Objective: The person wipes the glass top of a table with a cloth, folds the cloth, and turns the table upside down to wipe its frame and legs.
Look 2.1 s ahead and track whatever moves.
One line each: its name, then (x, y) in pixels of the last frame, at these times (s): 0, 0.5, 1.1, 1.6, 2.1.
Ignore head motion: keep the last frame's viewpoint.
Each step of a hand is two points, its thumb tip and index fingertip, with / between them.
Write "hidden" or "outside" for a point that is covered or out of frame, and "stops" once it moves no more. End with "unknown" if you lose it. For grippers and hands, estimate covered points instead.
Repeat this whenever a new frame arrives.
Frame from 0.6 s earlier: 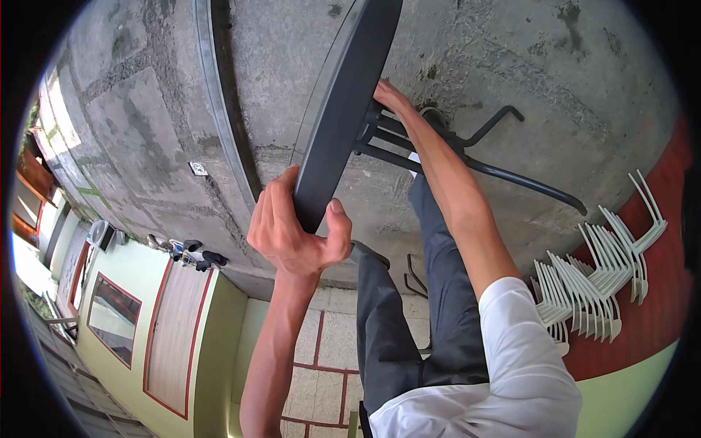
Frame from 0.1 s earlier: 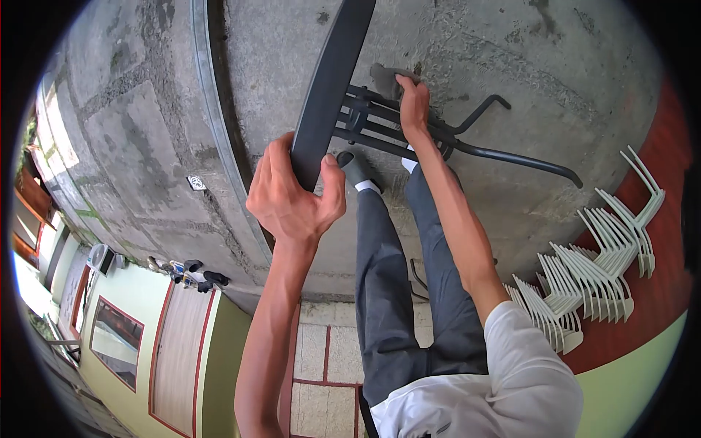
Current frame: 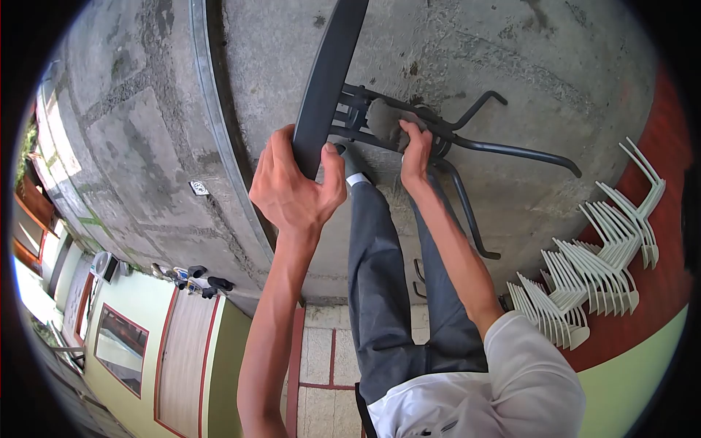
round glass-top table with dark metal legs: (326, 94) (327, 116) (313, 130) (314, 126) (316, 97)
gray wiping cloth: (387, 119) (348, 141) hidden hidden hidden
left hand: (323, 144)/(296, 130) (332, 135)/(298, 137) (330, 139)/(299, 144) (331, 139)/(300, 144) (330, 101)/(298, 116)
right hand: (405, 122)/(401, 119) (362, 134)/(357, 123) (314, 140)/(311, 125) (338, 134)/(334, 122) (325, 132)/(321, 122)

